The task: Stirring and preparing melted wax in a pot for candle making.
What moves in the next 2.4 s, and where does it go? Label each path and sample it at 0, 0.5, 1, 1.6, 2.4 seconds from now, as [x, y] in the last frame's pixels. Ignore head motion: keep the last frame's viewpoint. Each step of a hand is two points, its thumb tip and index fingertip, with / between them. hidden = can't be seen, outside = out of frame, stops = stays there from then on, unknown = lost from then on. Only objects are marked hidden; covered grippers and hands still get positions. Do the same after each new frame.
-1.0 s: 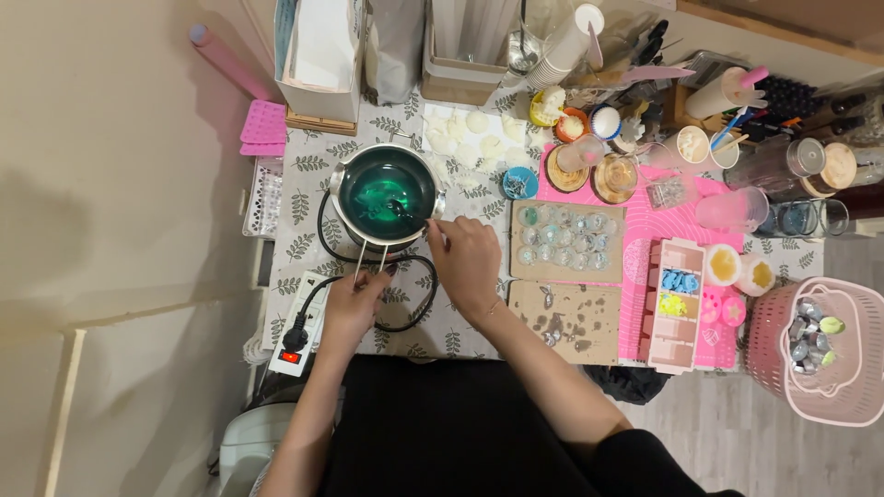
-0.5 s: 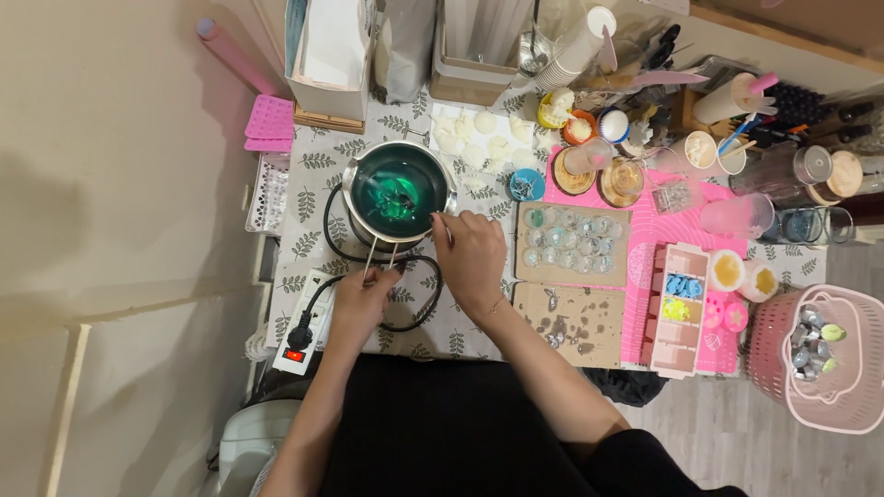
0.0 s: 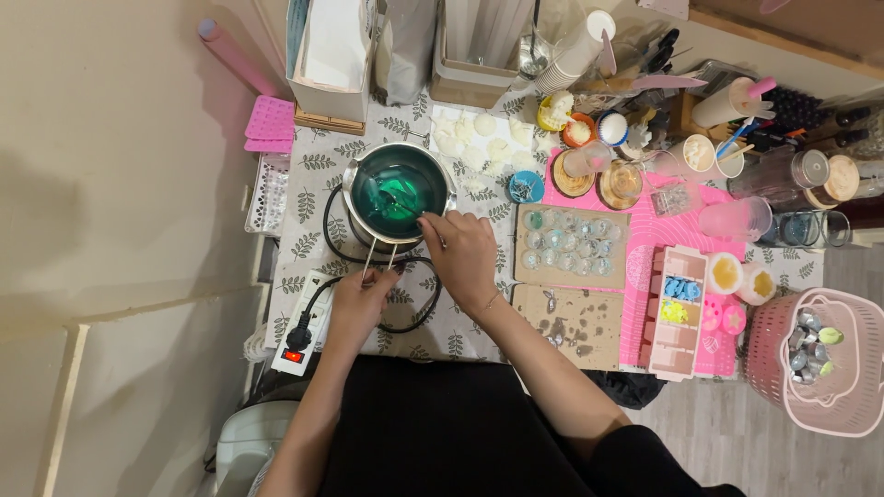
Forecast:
small metal spoon: [403, 211] [403, 227] [410, 238] [417, 240] [421, 225]
right hand: [422, 223]/[424, 217] [429, 242]/[429, 238] [432, 251]/[434, 246] [446, 256]/[445, 247] [466, 234]/[451, 240]

